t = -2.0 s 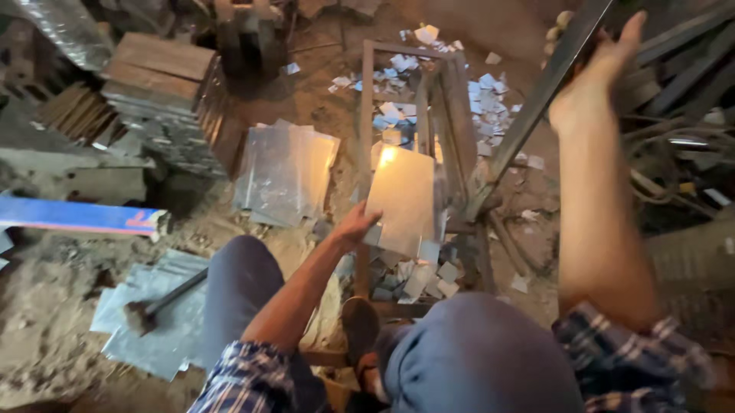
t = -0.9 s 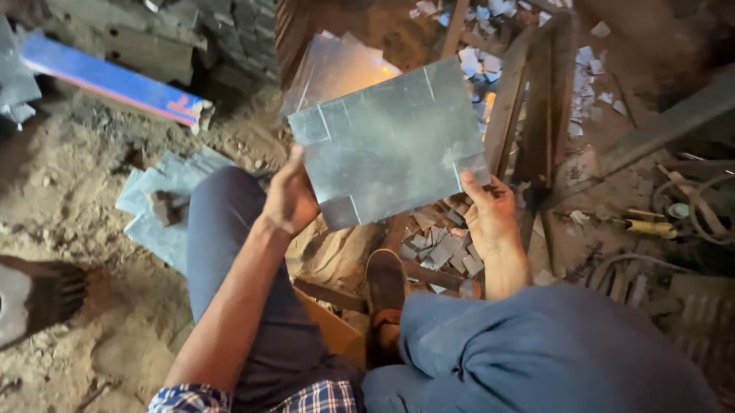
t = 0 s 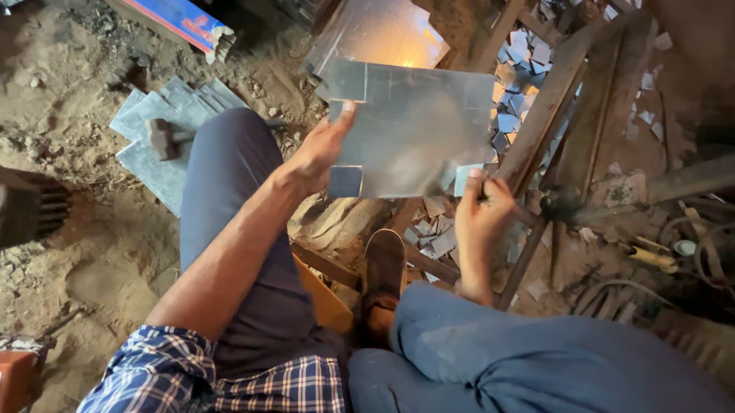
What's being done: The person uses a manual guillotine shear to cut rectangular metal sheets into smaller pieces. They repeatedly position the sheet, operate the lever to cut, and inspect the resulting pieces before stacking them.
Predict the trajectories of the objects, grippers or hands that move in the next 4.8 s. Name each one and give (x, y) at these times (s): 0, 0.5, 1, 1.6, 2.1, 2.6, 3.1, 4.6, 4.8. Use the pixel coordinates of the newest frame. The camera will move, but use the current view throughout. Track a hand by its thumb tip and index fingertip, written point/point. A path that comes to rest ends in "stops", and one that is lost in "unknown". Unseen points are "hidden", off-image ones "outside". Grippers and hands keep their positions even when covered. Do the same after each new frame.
galvanized metal sheet: (411, 131) (425, 129) (411, 134) (422, 140) (406, 150) (407, 159) (412, 160) (404, 132) (402, 132)
left hand: (350, 106)/(374, 115) (346, 96)/(374, 116) (358, 121)/(369, 125) (362, 125)/(372, 133) (362, 131)/(370, 134) (365, 142)/(373, 147) (368, 141)/(377, 144) (400, 171)/(384, 141) (399, 172)/(380, 137)
right hand: (472, 170)/(471, 177) (514, 186)/(496, 194) (467, 182)/(473, 184) (496, 188)/(484, 191) (468, 196)/(468, 200) (466, 203)/(465, 201) (470, 206)/(472, 197) (414, 212)/(419, 196) (416, 214)/(418, 196)

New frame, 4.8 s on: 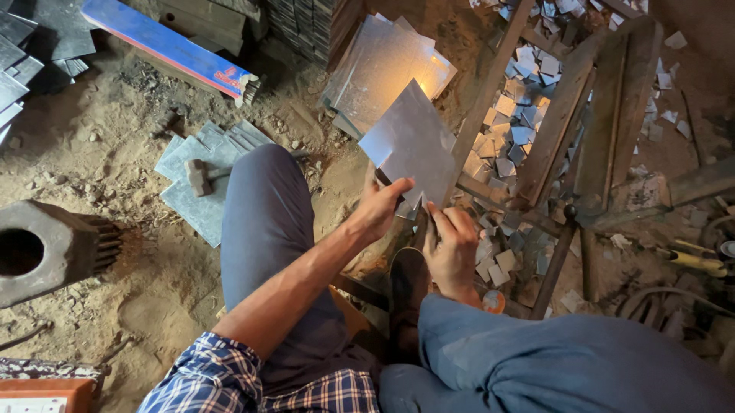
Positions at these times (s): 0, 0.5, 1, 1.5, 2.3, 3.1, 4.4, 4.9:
galvanized metal sheet: (410, 145) (415, 141) (466, 140) (459, 157) (448, 164) (432, 178) (454, 170) (459, 155)
left hand: (411, 182)/(391, 151) (406, 172)/(397, 150) (383, 138)/(390, 143) (396, 148)/(401, 149) (388, 153)/(391, 150) (393, 159)/(392, 144) (391, 161)/(395, 158) (394, 155)/(401, 141)
right hand: (429, 219)/(431, 202) (434, 204)/(435, 193) (537, 195)/(523, 187) (540, 209)/(521, 210) (505, 224)/(523, 200) (493, 244)/(487, 218) (526, 231)/(529, 209) (564, 226)/(533, 218)

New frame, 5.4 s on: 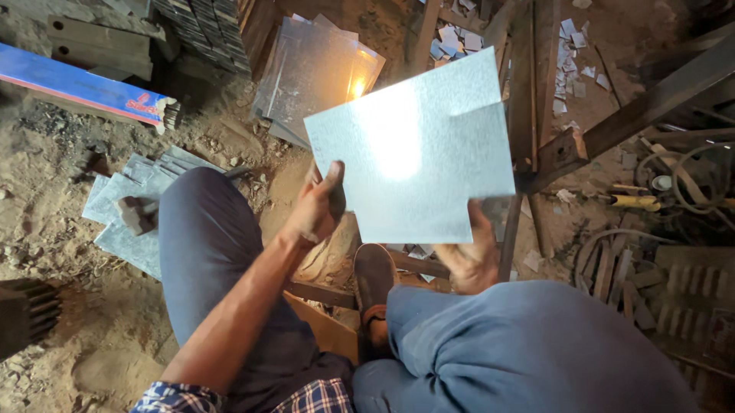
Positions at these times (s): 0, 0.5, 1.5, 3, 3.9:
galvanized metal sheet: (413, 155) (393, 144) (399, 187) (388, 185) (376, 205)
left hand: (334, 164)/(335, 146) (324, 164)/(328, 158) (334, 166)/(335, 159) (325, 160)/(319, 158) (329, 184)/(329, 191)
right hand: (477, 195)/(462, 192) (465, 184)/(456, 183) (444, 216)/(438, 227) (440, 224)/(433, 233) (439, 233)/(439, 245)

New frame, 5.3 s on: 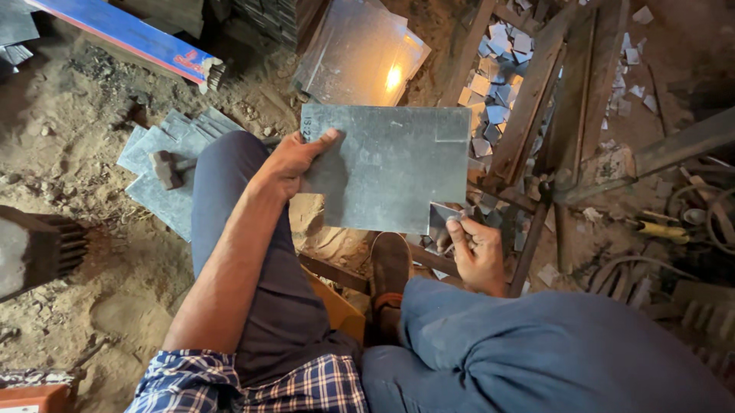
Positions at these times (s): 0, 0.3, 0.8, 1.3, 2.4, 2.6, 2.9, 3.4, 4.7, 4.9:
galvanized metal sheet: (387, 166) (391, 172) (377, 157) (390, 175) (419, 176) (421, 178) (415, 184) (426, 184) (449, 181) (436, 172)
left hand: (334, 133)/(337, 141) (338, 137)/(338, 143) (328, 131)/(329, 141) (343, 140)/(343, 146) (359, 143)/(369, 134) (358, 143)/(370, 128) (360, 147)/(370, 136) (324, 148)/(334, 125) (307, 120)/(344, 133) (316, 121)/(370, 146)
right hand: (450, 221)/(445, 238) (452, 223)/(444, 236) (460, 228)/(465, 223) (434, 218)/(428, 216) (476, 221)/(468, 216) (481, 222)/(475, 215) (479, 228)/(474, 225) (483, 232)/(478, 229) (501, 223)/(495, 221) (488, 217)/(486, 212)

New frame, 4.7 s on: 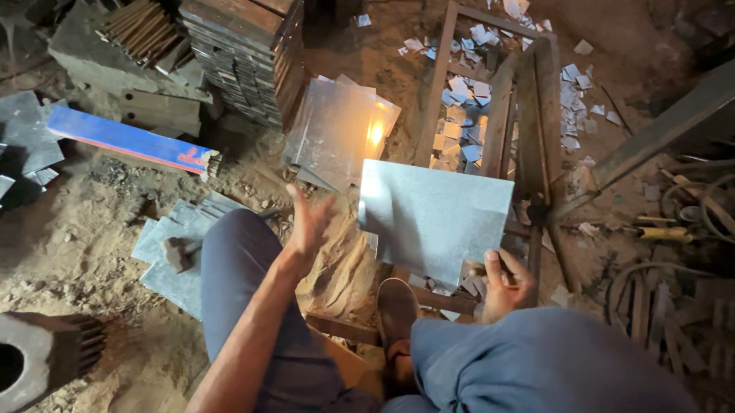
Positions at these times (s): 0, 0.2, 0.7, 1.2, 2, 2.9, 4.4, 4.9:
galvanized metal sheet: (434, 220) (415, 215) (361, 201) (379, 237) (486, 247) (530, 153) (541, 148) (542, 144)
steel shear lever: (649, 138) (649, 138) (649, 138) (649, 138) (649, 138) outside (693, 296) (696, 329)
left hand: (295, 189)/(332, 194) (303, 188)/(356, 202) (313, 181)/(342, 184) (337, 192)/(359, 196) (438, 220)/(435, 217) (497, 140)/(487, 143) (505, 121)/(494, 124) (506, 123)/(492, 125)
right hand: (490, 252)/(484, 251) (471, 248)/(468, 243) (426, 261)/(414, 244) (472, 222)/(444, 218) (490, 286)/(480, 291) outside/(701, 81) (725, 271)/(704, 265) (652, 303)/(687, 319)

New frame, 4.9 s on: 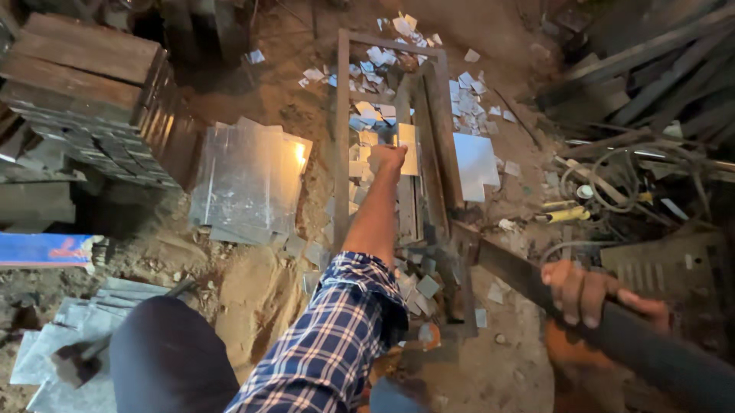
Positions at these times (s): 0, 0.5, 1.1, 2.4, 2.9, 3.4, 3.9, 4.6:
galvanized metal sheet: (446, 158) (446, 158) (409, 239) (359, 280) (354, 272) (359, 228) (343, 234) (319, 240)
steel shear lever: (597, 319) (600, 236) (526, 144) stops
left hand: (410, 144)/(398, 147) (410, 144)/(403, 152) (384, 185)/(381, 189) (363, 257)/(363, 254) (342, 282)/(329, 236) (287, 260)/(313, 252) (299, 265)/(301, 259) (270, 266)/(270, 254)
right hand: (558, 305)/(587, 313) (675, 202)/(609, 206) (570, 223)/(552, 206) (393, 247)/(397, 259) (386, 255)/(380, 260) (411, 250)/(398, 248) (416, 252)/(409, 260) (393, 268)/(389, 274)

